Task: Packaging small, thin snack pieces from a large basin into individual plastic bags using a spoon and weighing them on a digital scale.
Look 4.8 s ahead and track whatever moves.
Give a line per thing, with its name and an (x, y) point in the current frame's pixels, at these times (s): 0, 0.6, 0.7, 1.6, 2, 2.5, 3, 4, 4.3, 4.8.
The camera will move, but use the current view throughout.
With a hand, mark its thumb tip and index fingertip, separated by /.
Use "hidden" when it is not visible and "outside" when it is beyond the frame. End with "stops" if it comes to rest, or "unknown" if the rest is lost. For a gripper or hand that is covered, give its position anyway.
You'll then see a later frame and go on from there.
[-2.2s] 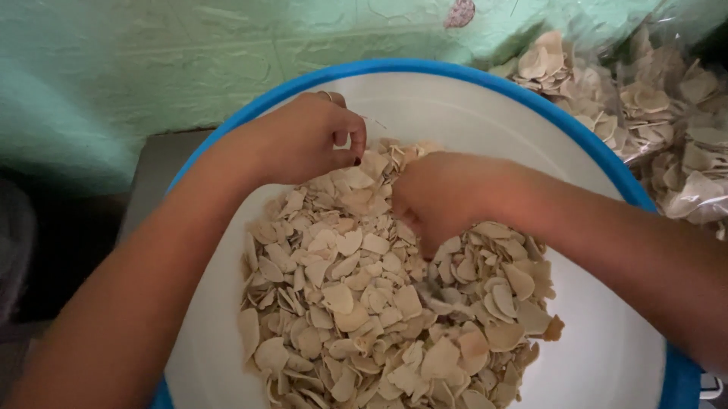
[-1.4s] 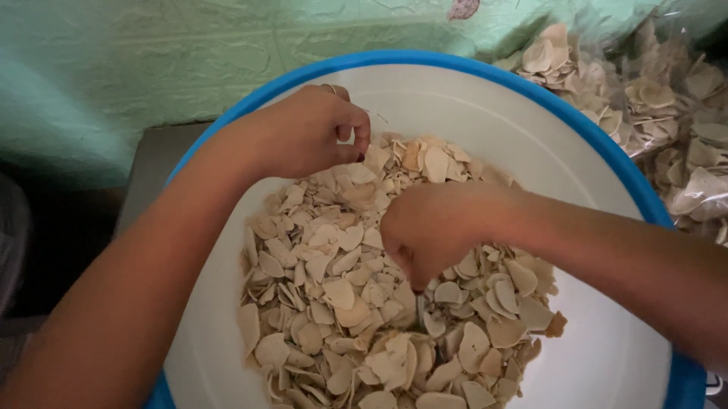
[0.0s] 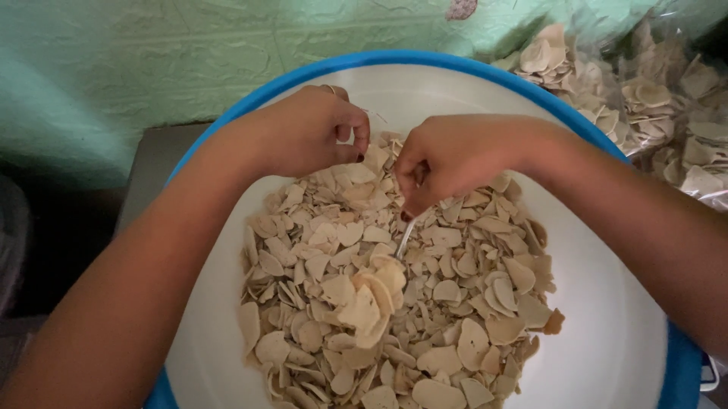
metal spoon: (402, 249) (426, 173) (437, 150) (436, 104) (433, 103) (440, 85) (436, 111) (365, 69) (365, 75) (365, 35)
small clear plastic bag: (362, 168) (360, 164) (358, 165) (372, 175) (372, 177) (371, 169) (375, 162) (390, 141) (394, 139) (384, 104)
left hand: (360, 155)/(358, 155) (358, 155)/(359, 162) (359, 155)/(359, 159) (372, 164)/(369, 168) (370, 165)/(372, 168) (367, 154)/(367, 157) (374, 146)/(373, 149) (378, 102)/(375, 100) (386, 102)/(382, 105) (388, 149)/(376, 101)
right hand: (405, 218)/(417, 208) (415, 120)/(480, 124) (431, 98)/(486, 114) (459, 39)/(518, 71) (461, 43)/(499, 54) (478, 21)/(517, 42) outside/(524, 18) (409, 115)/(393, 97) (410, 118)/(394, 105) (401, 68)/(405, 66)

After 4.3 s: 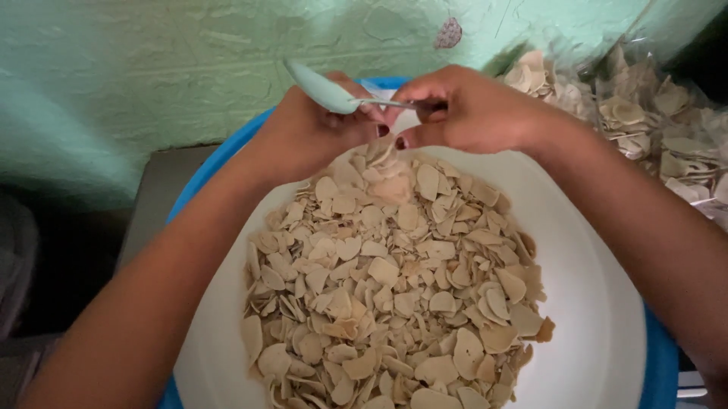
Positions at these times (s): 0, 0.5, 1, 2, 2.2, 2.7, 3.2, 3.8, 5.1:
metal spoon: (358, 102) (357, 68) (465, 3) (465, 4) (441, 27) (367, 98) (511, 172) (633, 236) outside
small clear plastic bag: (386, 159) (377, 128) (357, 77) (365, 98) (362, 101) (379, 105) (503, 185) (630, 265) (604, 248)
left hand: (378, 126)/(374, 128) (380, 168)/(369, 125) (382, 128)/(367, 68) (388, 119)/(385, 82) (390, 125)/(380, 76) (379, 134)/(375, 61) (334, 110)/(318, 55) (316, 141)/(295, 73) unknown
right hand: (400, 140)/(386, 128) (390, 96)/(394, 94) (443, 6)/outside (443, 12)/(456, 24) (419, 50)/(432, 33) (420, 78)/(422, 75) unknown

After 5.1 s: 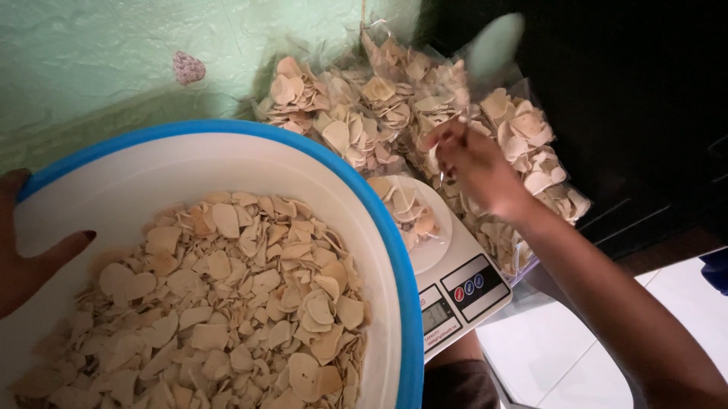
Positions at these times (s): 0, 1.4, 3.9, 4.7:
metal spoon: (475, 85) outside (72, 215) (76, 231)
small clear plastic bag: (406, 214) (370, 34) (330, 72) (330, 72)
right hand: (447, 142)/(428, 154) (374, 5)/outside (92, 180)/(101, 184) (142, 257)/(154, 229)

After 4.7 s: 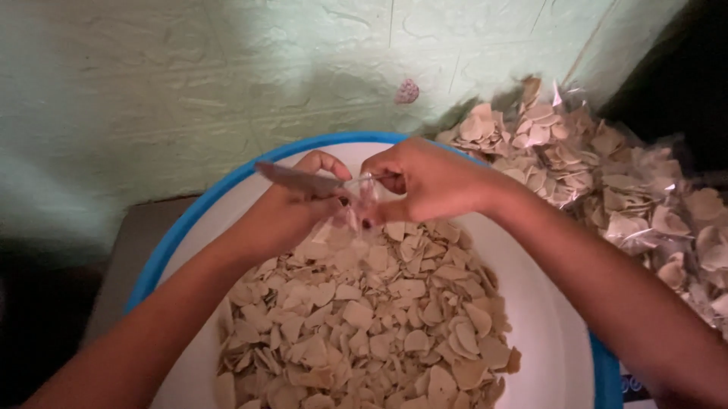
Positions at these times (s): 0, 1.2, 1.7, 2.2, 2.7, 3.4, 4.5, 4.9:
metal spoon: (338, 185) (349, 137) (334, 158) (319, 231) (309, 240) (312, 237) (338, 304) (346, 326)
small clear plastic bag: (355, 225) (347, 206) (347, 215) (335, 226) (331, 231) (336, 231) (315, 235) (320, 233)
left hand: (342, 209)/(349, 177) (336, 229)/(345, 199) (329, 227)/(342, 195) (347, 235)/(351, 200) (355, 248)/(355, 211) (351, 274)/(346, 198) (306, 259)/(323, 199) (313, 259)/(316, 225)
right hand: (369, 220)/(383, 203) (366, 188)/(372, 184) (365, 183)/(378, 187) (353, 221)/(354, 212) (345, 227)/(346, 216) (352, 248)/(337, 216) (364, 287)/(372, 279) (355, 309)/(360, 303)

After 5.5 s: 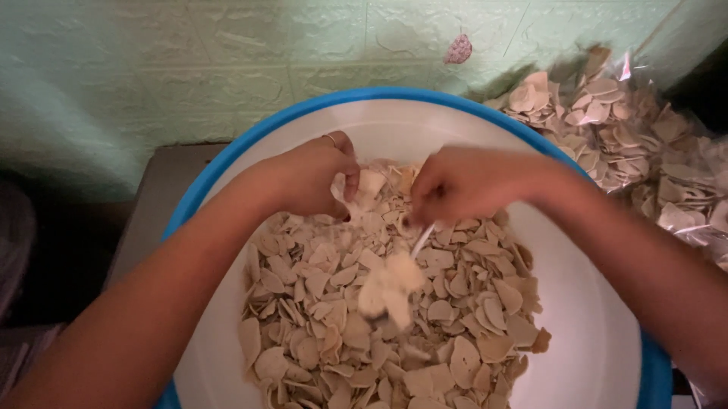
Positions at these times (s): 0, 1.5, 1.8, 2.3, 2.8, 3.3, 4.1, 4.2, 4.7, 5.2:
metal spoon: (416, 250) (431, 224) (399, 286) (393, 302) (379, 301) (373, 316) (446, 135) (438, 136) (455, 128) (395, 237)
small clear plastic bag: (357, 207) (364, 214) (360, 212) (374, 182) (374, 166) (370, 168) (371, 204) (372, 207) (369, 200) (365, 180)
left hand: (348, 216)/(348, 201) (368, 204)/(349, 198) (364, 191)/(348, 197) (378, 163)/(371, 170) (378, 150)/(375, 151) (368, 153)/(366, 155) (367, 191)/(367, 193) (372, 194)/(371, 194) (353, 173)/(361, 179) (354, 160)/(351, 162)
right hand: (421, 221)/(427, 231) (453, 201)/(460, 186) (416, 266)/(427, 244) (405, 282)/(415, 263) (389, 287)/(398, 270) (389, 285)/(401, 264) (472, 88)/(506, 111) (459, 92)/(495, 107) (476, 92)/(527, 106) (409, 216)/(430, 205)

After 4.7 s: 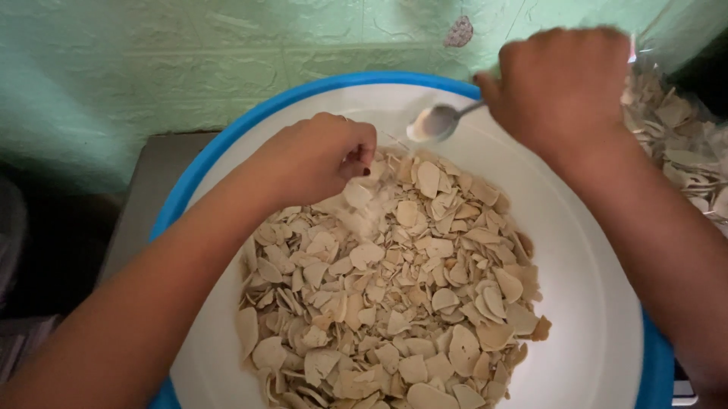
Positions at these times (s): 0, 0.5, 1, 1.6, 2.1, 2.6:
metal spoon: (455, 116) (393, 229) (376, 261) (387, 295) (402, 275) (451, 142)
small clear plastic bag: (366, 191) (362, 170) (363, 173) (367, 176) (368, 184) (367, 193)
left hand: (350, 163)/(358, 170) (351, 150)/(348, 151) (352, 153)/(348, 155) (368, 156)/(364, 156) (364, 172)/(363, 170) (363, 176)/(367, 182)
right hand: (477, 78)/(531, 92) (407, 207)/(429, 196) (394, 239)/(410, 223) (392, 271)/(407, 252) (404, 241)/(432, 224) (469, 97)/(516, 116)

